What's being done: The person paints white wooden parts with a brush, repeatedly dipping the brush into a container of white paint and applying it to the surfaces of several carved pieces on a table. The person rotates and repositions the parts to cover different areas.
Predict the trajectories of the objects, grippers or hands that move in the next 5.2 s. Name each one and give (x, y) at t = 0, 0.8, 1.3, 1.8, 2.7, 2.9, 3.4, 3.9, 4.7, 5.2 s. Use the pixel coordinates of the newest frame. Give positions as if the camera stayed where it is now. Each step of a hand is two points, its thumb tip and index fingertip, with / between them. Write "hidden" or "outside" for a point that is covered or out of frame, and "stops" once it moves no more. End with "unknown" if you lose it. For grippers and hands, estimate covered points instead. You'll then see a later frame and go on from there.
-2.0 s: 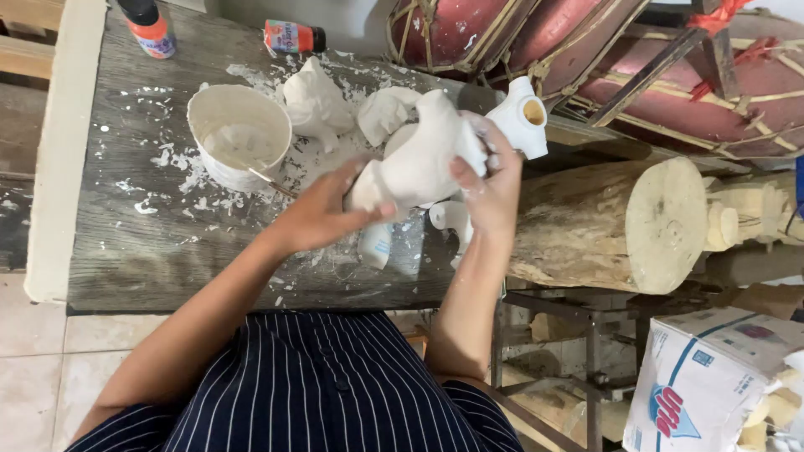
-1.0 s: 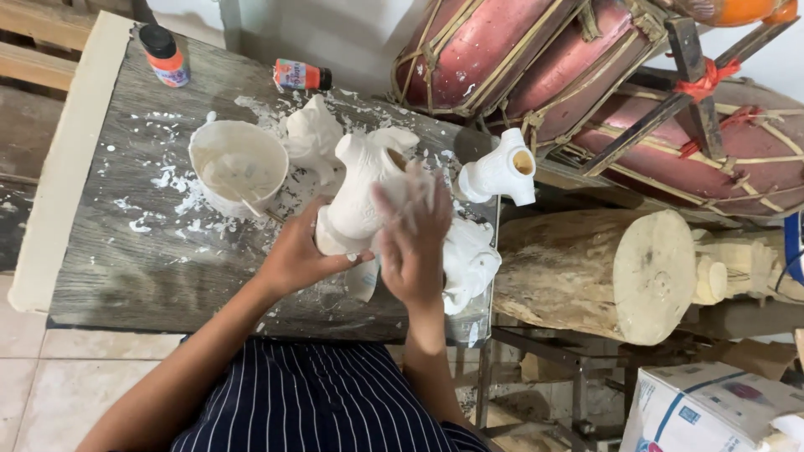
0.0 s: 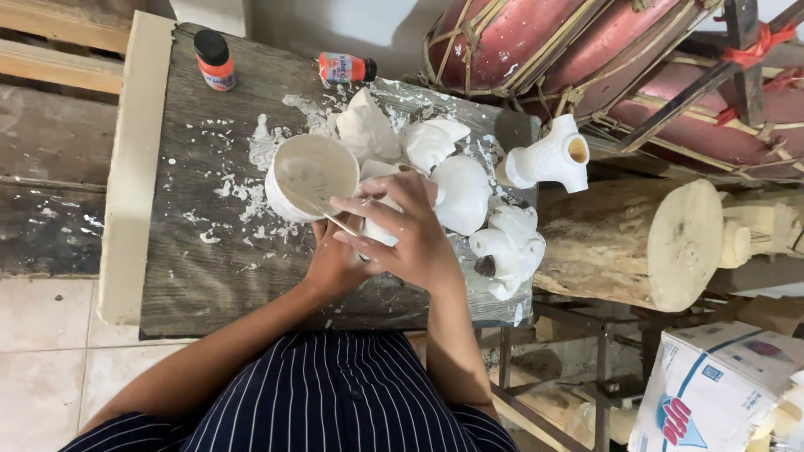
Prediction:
white carved wooden torso: (381, 213) (371, 231) (367, 230) (393, 206) (409, 217) (411, 217) (411, 218) (412, 219) (409, 211) (407, 207)
thin white paintbrush: hidden (332, 186) (398, 201) (455, 215) (464, 218) (459, 241) (472, 220) (469, 229) (461, 229) (460, 210)
left hand: (397, 249)/(364, 199) (397, 263)/(365, 207) (402, 257)/(364, 212) (402, 261)/(369, 212) (396, 267)/(364, 219) (396, 265)/(365, 217) (396, 264)/(364, 220) (397, 265)/(366, 215) stops
right hand: (341, 236)/(338, 202) (341, 176)/(333, 177) (348, 179)/(332, 178) (520, 228)/(501, 224) (519, 234)/(500, 232) (515, 246)/(494, 245) (523, 238)/(502, 232) (520, 241)/(499, 243) (529, 229)/(503, 231) (519, 218)/(497, 218)

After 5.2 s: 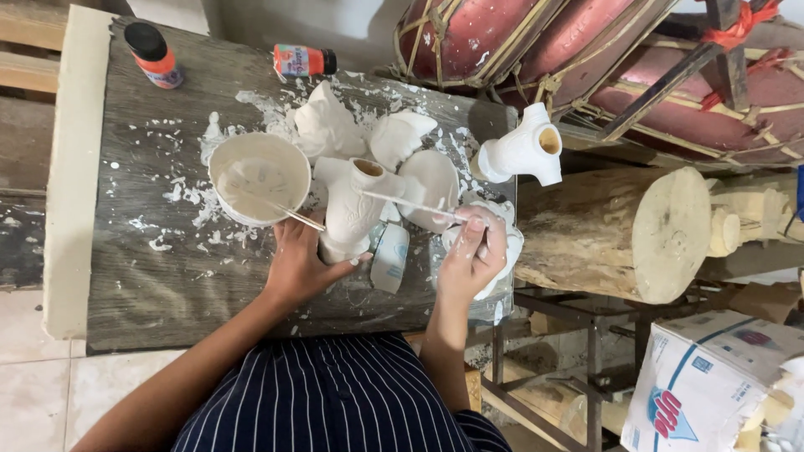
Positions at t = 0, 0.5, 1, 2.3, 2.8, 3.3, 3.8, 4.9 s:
white carved wooden torso: (353, 205) (352, 207) (353, 209) (345, 222) (357, 217) stops
white paint cup with stirring stick: (259, 178) (259, 178) (259, 178) (259, 178) (269, 194) (274, 189) (316, 196) (302, 204)
thin white paintbrush: (416, 206) (423, 210) (433, 214) (306, 179) (297, 204) (333, 222) (355, 230) (419, 231)
left hand: (364, 265)/(331, 214) (364, 265)/(330, 213) (363, 264)/(330, 215) (359, 275)/(326, 226) (294, 226)/(230, 159) (289, 194)/(249, 163) (321, 198)/(300, 169) (321, 231)/(266, 161)
right hand: (476, 213)/(456, 213) (490, 211)/(466, 223) (496, 223)/(470, 236) (324, 176)/(321, 171) (322, 209)/(316, 204) (359, 247)/(344, 234) (370, 239)/(363, 231) (502, 260)/(476, 252)

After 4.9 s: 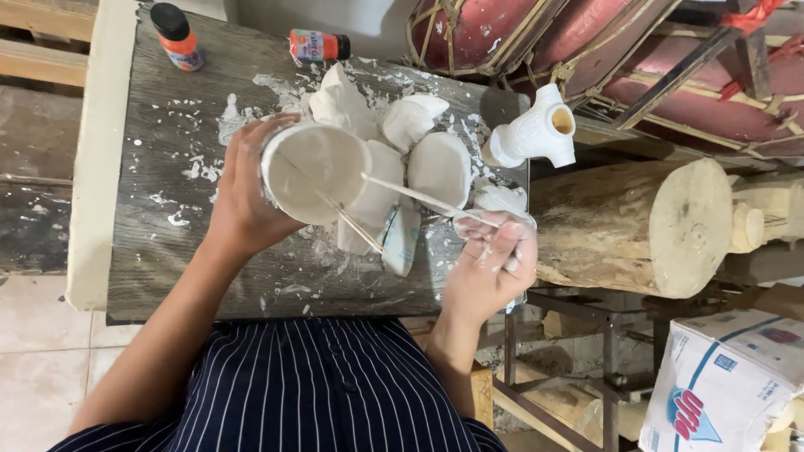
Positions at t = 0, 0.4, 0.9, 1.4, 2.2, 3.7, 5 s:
white paint cup with stirring stick: (315, 173) (283, 146) (276, 174) (278, 151) (272, 133) stops
thin white paintbrush: (430, 200) (434, 213) (422, 217) (424, 217) (423, 218) (400, 222) (403, 230)
left hand: (333, 201)/(281, 125) (315, 194)/(243, 117) (307, 211)/(228, 140) (303, 195)/(233, 128) (303, 207)/(206, 168) (340, 249)/(334, 215) (325, 251)/(323, 212)
right hand: (513, 228)/(487, 221) (497, 236)/(477, 230) (478, 231)/(459, 229) (481, 232)/(461, 226) (474, 235)/(460, 226) (452, 229)/(432, 231) (457, 237)/(437, 239)

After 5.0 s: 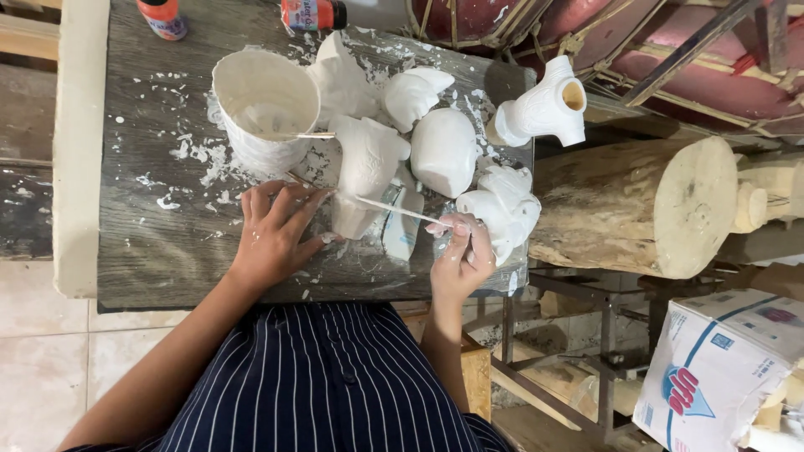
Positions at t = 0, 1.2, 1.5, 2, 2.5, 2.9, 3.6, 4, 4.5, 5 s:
thin white paintbrush: (407, 213) (396, 196) (405, 204) (421, 204) (429, 209) (431, 217) (427, 209) (426, 209) (394, 116) (344, 129)
left hand: (325, 235)/(323, 195) (325, 234)/(323, 193) (328, 233)/(323, 193) (331, 231)/(323, 193) (324, 232)/(324, 194) (326, 232)/(325, 194) (331, 231)/(323, 193) (329, 231)/(323, 192) (332, 243)/(314, 195) (287, 165)/(188, 81)
right hand: (464, 220)/(442, 222) (417, 202)/(403, 201) (448, 213)/(427, 214) (476, 219)/(452, 219) (485, 222)/(459, 223) (483, 224)/(457, 226) (487, 218)/(467, 219) (476, 234)/(463, 229) (457, 127)/(439, 126) (394, 134)/(379, 134)

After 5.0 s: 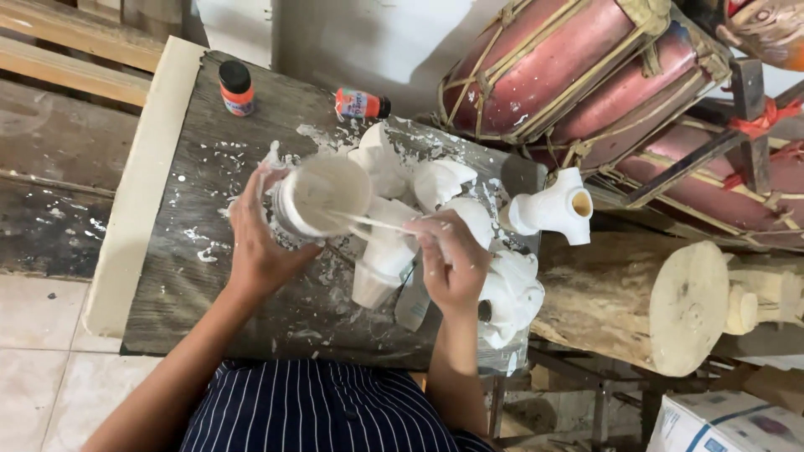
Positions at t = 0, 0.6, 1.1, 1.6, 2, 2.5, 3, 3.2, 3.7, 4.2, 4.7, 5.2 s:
white paint cup with stirring stick: (322, 197) (338, 227) (357, 245) (342, 250) (323, 231) (322, 220) (333, 218) (325, 235) (335, 214) (330, 207) stops
thin white paintbrush: (383, 225) (386, 249) (396, 264) (449, 277) (460, 273) (441, 263) (433, 272) (442, 264) (442, 265) (436, 259) (442, 268) (414, 278)
left hand: (322, 238)/(255, 167) (340, 250)/(282, 214) (353, 259)/(299, 221) (346, 270)/(285, 222) (329, 270)/(263, 214) (331, 263)/(262, 208) (341, 260)/(273, 204) (340, 269)/(267, 212) (337, 251)/(260, 198) (346, 263)/(263, 213) (366, 293)/(287, 237) (367, 289)/(290, 231)
right hand: (426, 235)/(412, 231) (398, 268)/(399, 257) (407, 279)/(402, 270) (537, 319)/(512, 309) (522, 297)/(496, 289) (481, 274)/(457, 275) (482, 281)/(457, 282) (481, 282)/(457, 283) (470, 281)/(448, 279) (463, 278)/(442, 276) (476, 287)/(456, 284) (454, 282)/(433, 283)

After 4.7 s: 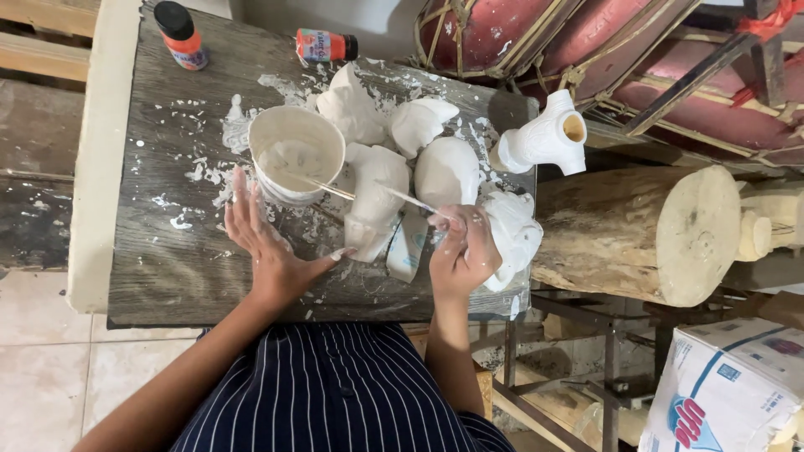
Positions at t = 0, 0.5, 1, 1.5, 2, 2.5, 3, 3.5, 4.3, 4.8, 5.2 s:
thin white paintbrush: (420, 203) (393, 220) (393, 224) (405, 231) (424, 235) (411, 235) (428, 226) (427, 240) (435, 225) (441, 206) (437, 216)
left hand: (352, 246)/(254, 189) (352, 243)/(258, 183) (352, 240)/(257, 182) (352, 241)/(253, 179) (355, 244)/(250, 176) (351, 243)/(253, 181) (352, 243)/(252, 178) (349, 243)/(244, 176) stops
right hand: (456, 218)/(437, 221) (434, 219)/(415, 224) (436, 228)/(415, 232) (472, 247)/(448, 242) (483, 245)/(457, 246) (469, 248)/(446, 246) (478, 247)/(452, 241) (486, 252)/(459, 251) (489, 246)/(464, 242) (497, 232)/(472, 227) (507, 233)/(474, 233)

